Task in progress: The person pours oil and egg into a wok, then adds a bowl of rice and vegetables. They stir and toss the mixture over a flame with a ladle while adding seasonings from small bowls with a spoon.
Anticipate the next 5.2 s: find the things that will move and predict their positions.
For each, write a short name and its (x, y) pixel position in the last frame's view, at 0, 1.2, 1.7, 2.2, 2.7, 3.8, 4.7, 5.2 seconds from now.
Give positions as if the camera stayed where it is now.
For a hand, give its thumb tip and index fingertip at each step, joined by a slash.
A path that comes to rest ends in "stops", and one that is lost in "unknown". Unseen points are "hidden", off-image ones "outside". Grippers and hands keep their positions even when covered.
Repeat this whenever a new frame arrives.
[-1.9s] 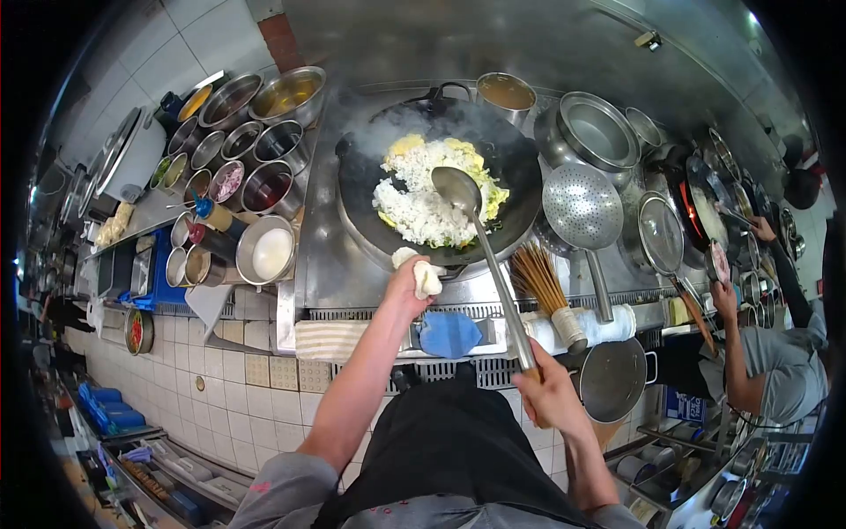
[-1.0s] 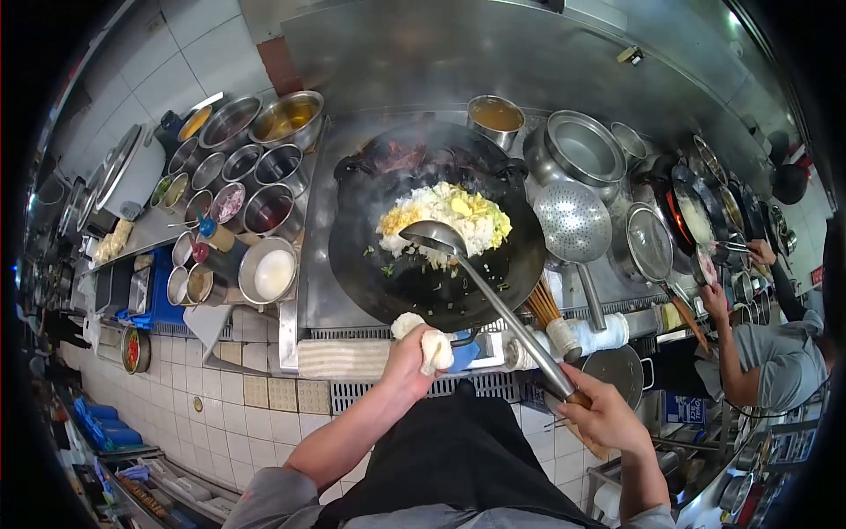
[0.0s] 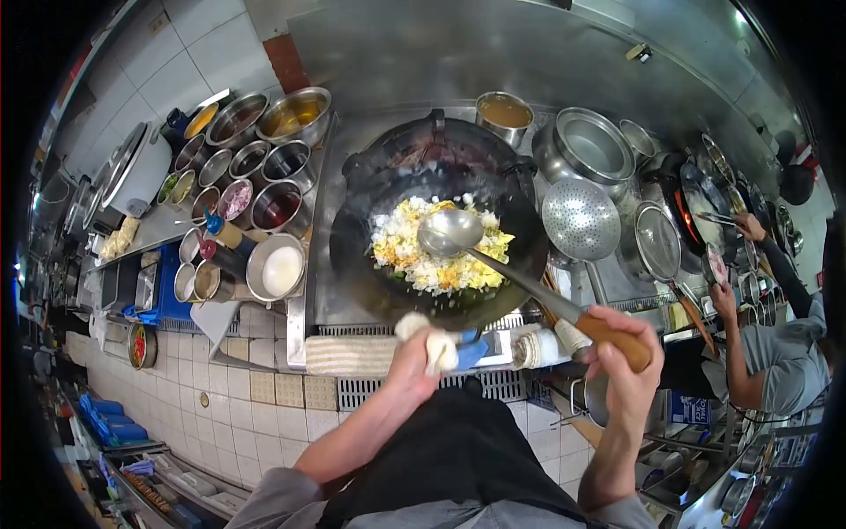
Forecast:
large black wok: (438, 246) (440, 242) (438, 229) (436, 221) (433, 201) stops
steel ladle with wooden handle: (529, 286) (524, 173) (468, 204) (471, 168) (440, 168) (460, 155) (470, 125) (434, 149)
crumpled cream cloth: (431, 343) (418, 357) (425, 318) (425, 336) (415, 285) (370, 350) stops
left hand: (437, 322)/(442, 318) (423, 338)/(428, 333) (425, 312)/(432, 315) (426, 328)/(428, 323) (417, 275)/(420, 278) (366, 412)/(346, 389) (362, 460)/(355, 454) (350, 464)/(345, 459)
right hand: (596, 344)/(600, 317) (583, 106)/(577, 147) (489, 147)/(500, 174) (505, 102)/(504, 136) (473, 110)/(476, 136) (451, 109)/(465, 134) (477, 66)/(476, 80) (440, 84)/(446, 101)

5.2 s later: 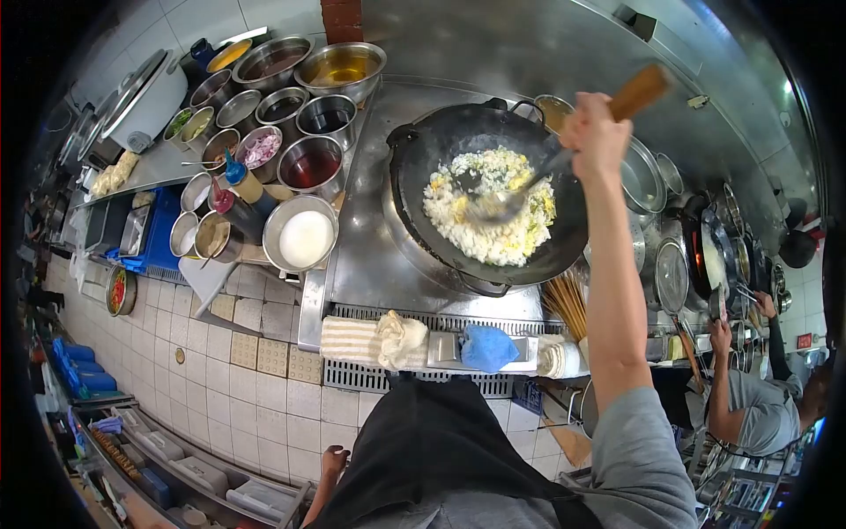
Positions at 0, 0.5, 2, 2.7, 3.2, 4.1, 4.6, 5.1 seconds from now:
large black wok: (489, 196) (489, 196) (501, 241) (497, 257) (497, 208) (492, 198) stops
steel ladle with wooden handle: (560, 159) (577, 208) (609, 223) (638, 184) (662, 175) (576, 165) (637, 175) (623, 200)
left hand: (347, 451)/(340, 445) (355, 431)/(349, 424) (545, 348)/(529, 353) (541, 379)/(524, 387) (528, 322)/(513, 328) (499, 411)/(493, 404) (512, 390)/(509, 378) (514, 392)/(513, 374)
right hand: (586, 97)/(589, 117) (612, 148)/(611, 178) (673, 159)/(665, 160) (699, 125)/(691, 147) (734, 106)/(723, 131) (587, 109)/(592, 131) (664, 130)/(660, 143) (650, 162)/(651, 189)

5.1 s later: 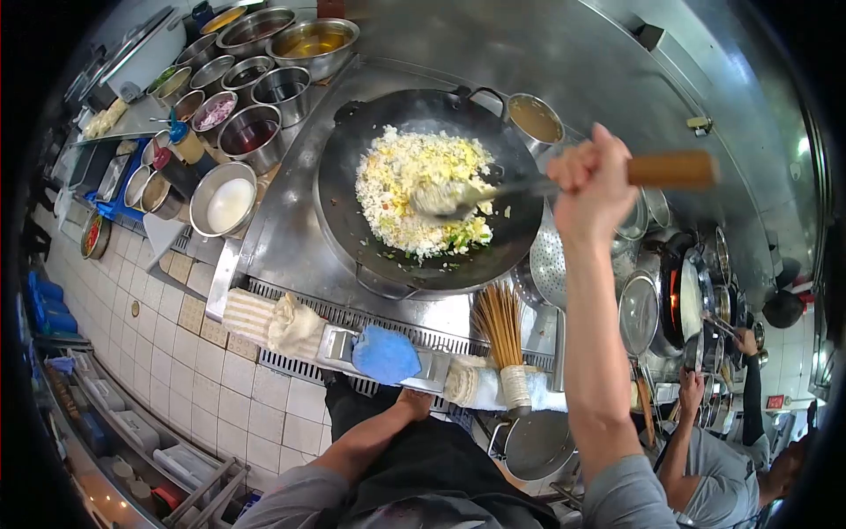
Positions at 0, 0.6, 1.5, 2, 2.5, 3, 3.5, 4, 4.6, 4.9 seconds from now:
large black wok: (430, 192) (430, 192) (430, 192) (430, 192) (430, 192) (430, 192) (430, 192) (426, 187) (416, 227) (427, 207)
steel ladle with wooden handle: (549, 186) (551, 205) (529, 157) (483, 156) (452, 144) (455, 100) (390, 157) (531, 199) (559, 191) (546, 190)
left hand: (428, 410)/(433, 390) (432, 403)/(437, 385) (430, 408)/(438, 386) (431, 407)/(436, 391) (397, 421)/(396, 404) (361, 424)/(361, 413) (328, 391)/(332, 380) (393, 305)/(387, 295) (395, 381)/(370, 379) (405, 355)/(378, 357)
right hand: (596, 136)/(595, 175) (610, 150)/(605, 195) (575, 84)/(570, 95) (518, 79)/(526, 115) (491, 65)/(487, 88) (494, 33)/(493, 58) (441, 74)/(460, 123) (591, 126)/(595, 172) (669, 142)/(649, 166) (656, 119)/(631, 140)

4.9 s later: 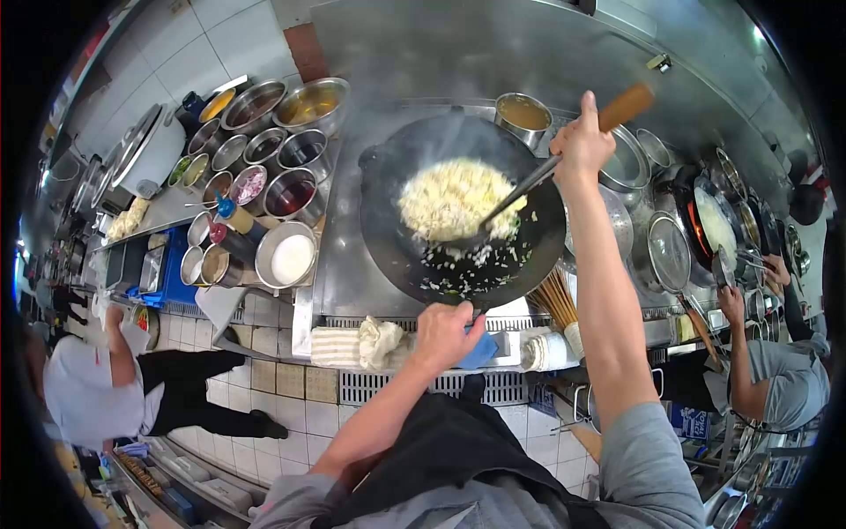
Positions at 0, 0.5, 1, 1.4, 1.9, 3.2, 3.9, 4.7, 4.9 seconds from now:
large black wok: (463, 214) (459, 224) (455, 198) stops
steel ladle with wooden handle: (545, 169) (555, 146) (506, 174) (507, 164) (491, 153) (517, 187) (482, 158) (492, 142) (521, 139)
left hand: (483, 324)/(463, 332) (481, 348)/(463, 354) (467, 287)/(453, 288) stops
right hand: (599, 90)/(589, 112) (607, 74)/(599, 102) (522, 136)/(531, 161) (522, 130)/(527, 156) (482, 109)/(500, 131) (528, 146)/(541, 179) (497, 103)/(504, 129) (502, 76)/(501, 87) (542, 82)/(538, 101)

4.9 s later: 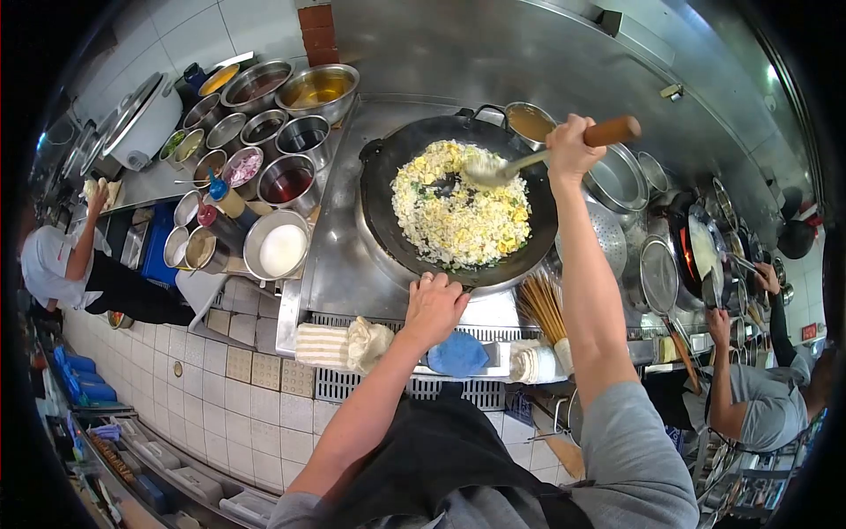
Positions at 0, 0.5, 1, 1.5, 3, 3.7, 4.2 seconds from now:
large black wok: (457, 201) (456, 202) (458, 201) (459, 256) (461, 204) stops
steel ladle with wooden handle: (542, 155) (538, 145) (541, 194) (564, 233) (599, 184) (530, 227) (516, 164)
left hand: (467, 299)/(456, 298) (466, 298)/(456, 297) (468, 296)/(458, 297) (483, 350)/(457, 360) (467, 298)/(452, 302) stops
right hand: (572, 101)/(565, 119) (564, 85)/(563, 101) (584, 138)/(587, 160) (630, 168)/(630, 187) (667, 125)/(649, 152) (565, 178)/(567, 214) (541, 123)/(537, 153)

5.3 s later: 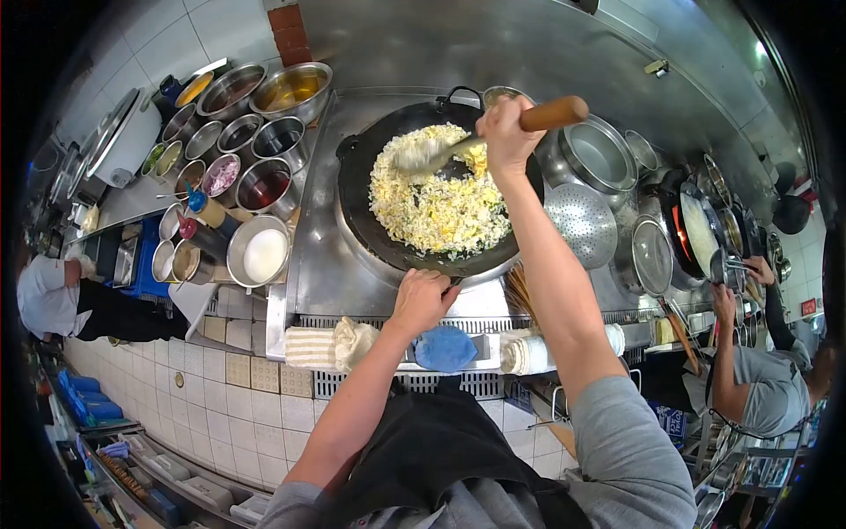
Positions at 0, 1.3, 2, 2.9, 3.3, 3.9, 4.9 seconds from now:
large black wok: (440, 190) (441, 257) (444, 259) (439, 198) (446, 198) stops
steel ladle with wooden handle: (478, 139) (555, 219) (553, 153) (519, 179) (534, 216) (496, 158) (546, 190)
left hand: (456, 291)/(443, 294) (472, 345)/(446, 355) (462, 377)/(443, 382) (453, 295)/(443, 289) (457, 406)/(451, 404) (480, 389)/(477, 381) (494, 371)/(494, 358)
right hand: (507, 87)/(510, 112) (620, 123)/(621, 147) (614, 80)/(610, 105) (538, 136)/(547, 167) (561, 158)/(568, 196) (512, 106)/(523, 136) (581, 149)/(583, 179)

